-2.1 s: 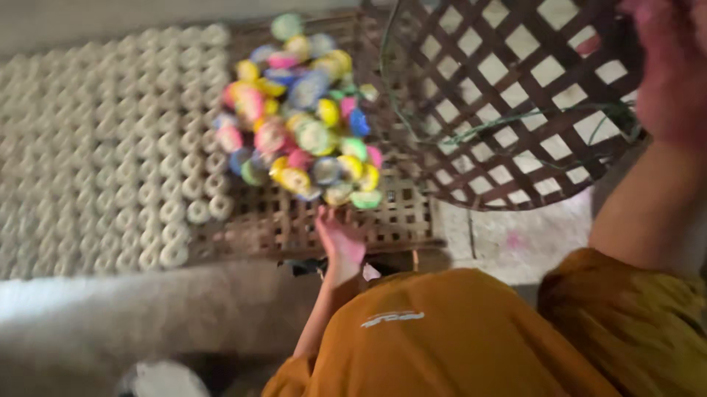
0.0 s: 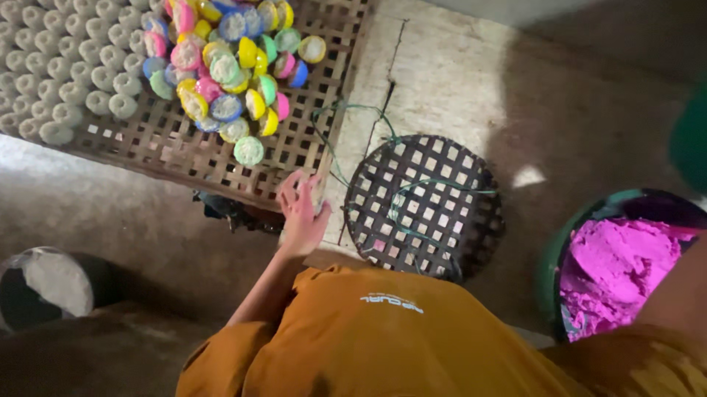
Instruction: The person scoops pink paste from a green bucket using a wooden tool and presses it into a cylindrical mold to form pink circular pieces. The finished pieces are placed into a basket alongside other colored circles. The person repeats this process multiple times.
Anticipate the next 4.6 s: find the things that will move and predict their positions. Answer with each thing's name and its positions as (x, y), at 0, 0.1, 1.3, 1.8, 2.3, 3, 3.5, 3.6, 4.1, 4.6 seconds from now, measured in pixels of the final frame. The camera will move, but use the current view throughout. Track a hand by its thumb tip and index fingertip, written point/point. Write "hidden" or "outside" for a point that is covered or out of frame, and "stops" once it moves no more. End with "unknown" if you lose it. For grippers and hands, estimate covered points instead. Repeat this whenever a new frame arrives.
large green plastic basin: (690, 138) (687, 126) (456, 43) stops
blue plastic mold: hidden hidden outside outside outside (260, 17) (286, 57) (308, 23) outside outside
green plastic mold: outside outside outside outside outside outside (251, 30) (251, 30) hidden hidden
left hand: (326, 203)/(316, 177) (328, 199)/(319, 173) (181, 184)/(176, 167) (197, 173)/(197, 175) (169, 49)/(179, 49) outside (246, 70)/(256, 56) (247, 58)/(255, 39) (244, 27)/(242, 8) (268, 0)/outside
right hand: (638, 132)/(693, 105) (628, 132)/(682, 107) (264, 203)/(268, 186) (264, 196)/(277, 196) (229, 63)/(236, 58) (249, 4)/(255, 0) (291, 49)/(300, 47) (300, 27)/(314, 21) outside (281, 1)/outside

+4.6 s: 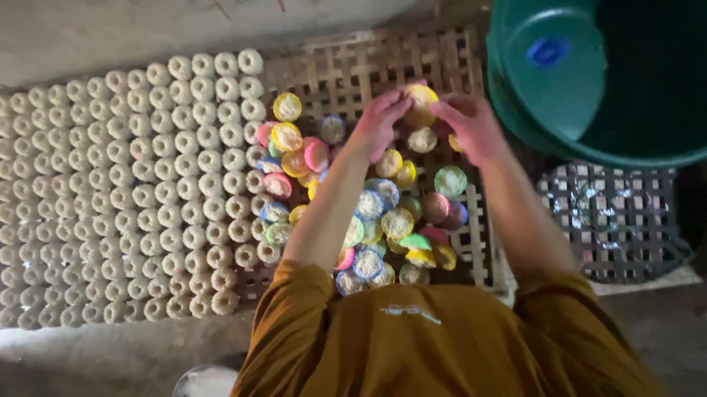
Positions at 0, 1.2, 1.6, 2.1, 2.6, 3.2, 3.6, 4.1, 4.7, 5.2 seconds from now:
yellow plastic mold: (419, 101) (612, 109) stops
green plastic mold: hidden (386, 97) (382, 101) (407, 134) (601, 113) (586, 128) stops
yellow plastic mold: (455, 141) (455, 140) (427, 103) (426, 128) (488, 81) (570, 20) stops
yellow plastic mold: hidden hidden hidden hidden (408, 162) (395, 135) (399, 120) (376, 102) (351, 131) (485, 110)
green plastic mold: (450, 181) (450, 181) (450, 181) (450, 181) (450, 181) (458, 147) (456, 131) (597, 82) stops
yellow plastic mold: hidden hidden hidden hidden hidden hidden (409, 151) (386, 160) (406, 167) (500, 121)
left hand: (405, 105)/(417, 89) (389, 116)/(387, 84) (389, 123)/(387, 88) (420, 155)/(398, 103) (410, 174)/(407, 150) (400, 141)/(400, 123) (390, 126)/(390, 106) (373, 107)/(380, 81) (344, 141)/(353, 116) (415, 140)/(413, 99)
right hand: (440, 109)/(439, 97) (450, 150)/(454, 121) (437, 108)/(443, 84) (448, 120)/(427, 97) (526, 122)/(532, 116) (448, 168)/(471, 143) (447, 150)/(469, 116) (399, 167)/(389, 155) (412, 169)/(408, 147) (521, 117)/(510, 96)

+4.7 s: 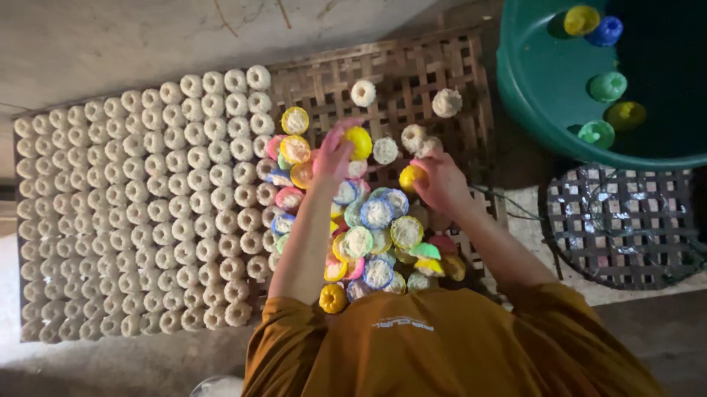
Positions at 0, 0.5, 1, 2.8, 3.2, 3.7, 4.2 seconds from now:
yellow plastic mold: (357, 142) (489, 120) (577, 55) stops
yellow plastic mold: (412, 178) (504, 132) hidden (478, 129) stops
yellow plastic mold: (295, 120) (295, 120) (295, 120) (295, 120) (294, 132) (365, 117) (487, 69)
pink plastic mold: hidden hidden hidden hidden (287, 155) (309, 117) (487, 93)
left hand: (350, 152)/(358, 127) (420, 150)/(416, 111) (301, 166)/(293, 144) (281, 136)/(273, 136) (293, 148)/(278, 148) (323, 133)/(311, 108) (381, 161)/(359, 123)
right hand: (418, 179)/(414, 157) (525, 126)/(514, 105) (359, 134)/(351, 124) (367, 107)/(367, 91) (267, 119)/(271, 113) (349, 137)/(354, 106) (473, 94)/(494, 68)

